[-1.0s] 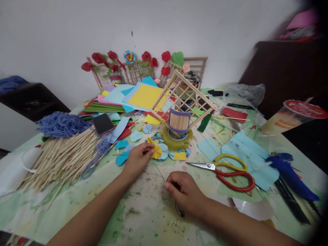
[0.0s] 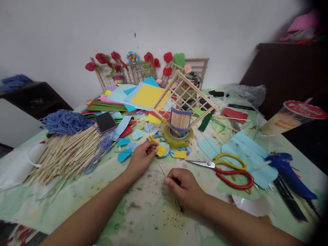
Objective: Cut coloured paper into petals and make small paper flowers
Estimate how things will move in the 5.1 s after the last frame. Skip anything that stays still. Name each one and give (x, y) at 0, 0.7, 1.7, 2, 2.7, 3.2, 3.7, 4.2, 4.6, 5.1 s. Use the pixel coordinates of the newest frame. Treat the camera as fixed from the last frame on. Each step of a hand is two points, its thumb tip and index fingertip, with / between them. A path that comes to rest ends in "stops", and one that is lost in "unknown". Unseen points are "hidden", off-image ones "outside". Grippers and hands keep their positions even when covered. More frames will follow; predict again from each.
yellow paper flower cutout: (161, 150) (161, 151) (161, 152) (160, 153) (159, 163) (158, 173) stops
stack of blue paper flower cutouts: (163, 149) (164, 149) (164, 150) (164, 151) (154, 139) (170, 159) (172, 164) (173, 169) (174, 166) (172, 163)
thin green wire stem: (163, 172) (164, 175) (164, 174) (164, 174) (165, 173) (179, 192) stops
left hand: (158, 150)/(158, 145) (164, 159)/(164, 147) (163, 159)/(164, 145) (163, 159)/(164, 144) (152, 143)/(152, 136) (170, 170)/(171, 154) (168, 164)/(169, 153) (171, 166)/(169, 164) (168, 161)/(166, 160) (164, 158)/(161, 155)
right hand: (166, 180)/(172, 187) (166, 180)/(172, 188) (166, 180)/(172, 188) (165, 180)/(173, 189) (173, 186)/(175, 188) (173, 161)/(171, 168) (173, 166)/(173, 167) (174, 167)/(174, 164) (178, 161)/(177, 160) (177, 165)/(176, 163)

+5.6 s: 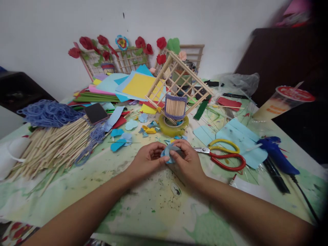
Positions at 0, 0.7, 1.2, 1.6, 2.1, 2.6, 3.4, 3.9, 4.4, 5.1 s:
stack of blue paper flower cutouts: (171, 154) (170, 147) (169, 151) (170, 149) (168, 151) (168, 152) (166, 152) (166, 153) (165, 151) (148, 150)
left hand: (170, 158)/(168, 151) (165, 150)/(163, 146) (165, 149)/(167, 150) (166, 148)/(166, 148) (163, 149)/(166, 148) (167, 151)/(167, 149) (165, 152)/(167, 149) (168, 152)/(166, 155) (167, 151)/(165, 154) (147, 144)/(142, 150)
right hand: (172, 151)/(171, 150) (180, 142)/(178, 145) (174, 147)/(173, 148) (177, 144)/(175, 143) (172, 148)/(169, 146) (171, 150)/(171, 149) (173, 149)/(172, 151) (173, 149)/(172, 152) (171, 151)/(174, 158) (166, 166)/(166, 165)

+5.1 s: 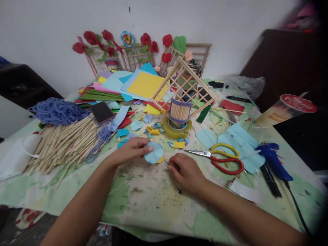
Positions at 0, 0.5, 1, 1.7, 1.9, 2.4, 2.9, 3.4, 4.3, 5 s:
yellow paper flower cutout: (161, 160) (156, 157) (170, 151) (167, 153) (166, 157) (167, 156) (166, 157) (167, 155) stops
stack of blue paper flower cutouts: (153, 152) (150, 138) (166, 148) (166, 150) (166, 153) (166, 152) (166, 153) (166, 153) (168, 150) (166, 152)
left hand: (153, 147)/(148, 152) (149, 136)/(143, 144) (167, 149)/(163, 157) (168, 153)/(165, 157) (167, 154)/(164, 158) (166, 154)/(160, 160) (167, 154)/(164, 157) (169, 153)/(165, 156) (167, 150)/(161, 156) (167, 152)/(164, 154)
right hand: (170, 167)/(169, 167) (161, 155)/(162, 158) (170, 150)/(172, 153) (174, 149)/(174, 146) (174, 151)/(173, 146) (171, 152)/(166, 143) (171, 152)/(167, 154) (172, 149)/(173, 155) stops

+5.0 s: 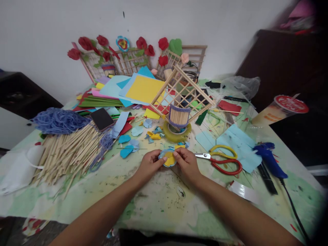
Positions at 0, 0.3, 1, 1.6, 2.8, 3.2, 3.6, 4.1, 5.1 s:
yellow paper flower cutout: (169, 159) (168, 159) (168, 159) (162, 148) (160, 143) stops
stack of blue paper flower cutouts: (168, 157) (167, 158) (166, 157) (161, 146) (159, 140) stops
red paper square: (125, 128) (125, 128) (125, 128) (125, 128) hidden (128, 120) (153, 149) (169, 164) (160, 154)
left hand: (169, 158)/(166, 159) (168, 158)/(166, 160) (167, 158)/(165, 160) (160, 149)/(158, 153) (132, 130)/(133, 128) (125, 123)/(125, 125) (154, 142)/(151, 142) (171, 163)/(172, 161) (165, 155)/(163, 148)
right hand: (174, 152)/(174, 157) (174, 153)/(175, 160) (173, 153)/(174, 160) (175, 151)/(173, 156) (175, 151)/(174, 156) (174, 151)/(174, 156) (172, 151)/(171, 152) (184, 160)/(181, 163) (216, 161)/(216, 156)

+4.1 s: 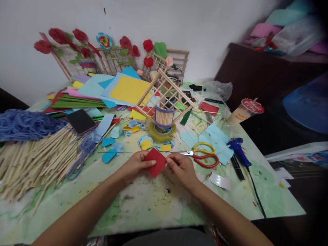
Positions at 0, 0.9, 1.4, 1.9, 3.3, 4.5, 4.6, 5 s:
red paper square: (154, 163) (146, 154) (146, 155) (146, 155) (101, 123) (111, 129) stops
red paper square: hidden hidden hidden hidden (175, 140) (143, 162) (144, 161) (133, 155)
left hand: (157, 162)/(158, 160) (152, 155)/(149, 148) (153, 156)/(150, 149) (152, 153)/(149, 149) (106, 122)/(104, 120) (146, 161)/(145, 158) (145, 160)/(145, 157) (138, 155)/(134, 150)
right hand: (169, 158)/(167, 161) (198, 157)/(198, 152) (194, 109)/(196, 108) (194, 105)/(197, 104) (186, 138)/(185, 134) (201, 159)/(193, 148) (200, 159)/(192, 150) (198, 154)/(199, 144)

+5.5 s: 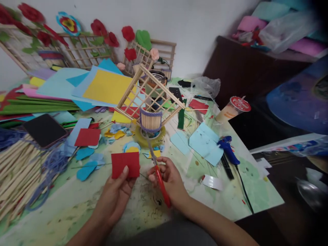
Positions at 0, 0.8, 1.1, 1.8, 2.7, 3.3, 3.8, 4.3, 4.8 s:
red paper square: (126, 165) (139, 184) (115, 166) (113, 169) (116, 170) (118, 164) (115, 163) (137, 181) (104, 166)
scissors with red and yellow handles: (157, 169) (162, 174) (163, 174) (154, 182) (156, 180) (161, 175) (152, 180) (159, 175) (152, 178)
left hand: (130, 165)/(128, 160) (144, 182)/(142, 179) (119, 163)/(115, 159) (117, 167)/(110, 161) (119, 168)/(119, 163) (121, 168)/(127, 168) (122, 170)/(121, 161) (142, 187)/(146, 173) (111, 162)/(108, 153)
right hand: (148, 179)/(156, 162) (149, 186)/(155, 161) (154, 187)/(154, 164) (144, 200)/(143, 175) (144, 194)/(144, 171) (148, 186)/(150, 161) (141, 193)/(143, 166) (142, 183)/(145, 166) (145, 189)/(146, 166)

